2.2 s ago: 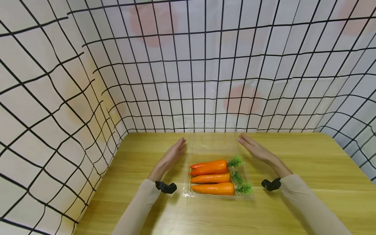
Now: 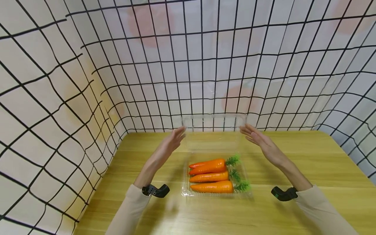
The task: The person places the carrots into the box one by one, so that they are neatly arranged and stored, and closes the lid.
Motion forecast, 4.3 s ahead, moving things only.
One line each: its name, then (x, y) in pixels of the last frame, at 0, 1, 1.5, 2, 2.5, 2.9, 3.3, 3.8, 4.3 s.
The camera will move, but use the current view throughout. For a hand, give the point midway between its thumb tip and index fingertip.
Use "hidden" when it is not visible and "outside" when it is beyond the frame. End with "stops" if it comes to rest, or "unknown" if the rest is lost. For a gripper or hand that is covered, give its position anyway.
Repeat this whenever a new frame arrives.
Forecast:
clear plastic clamshell box: (215, 162) (215, 171) (215, 171) (214, 167) (214, 165) (214, 165) (213, 165) (214, 165) hidden
left hand: (183, 129) (183, 150) (185, 158) (188, 163) (188, 165) (188, 167) stops
right hand: (251, 129) (254, 151) (250, 159) (246, 167) (246, 170) stops

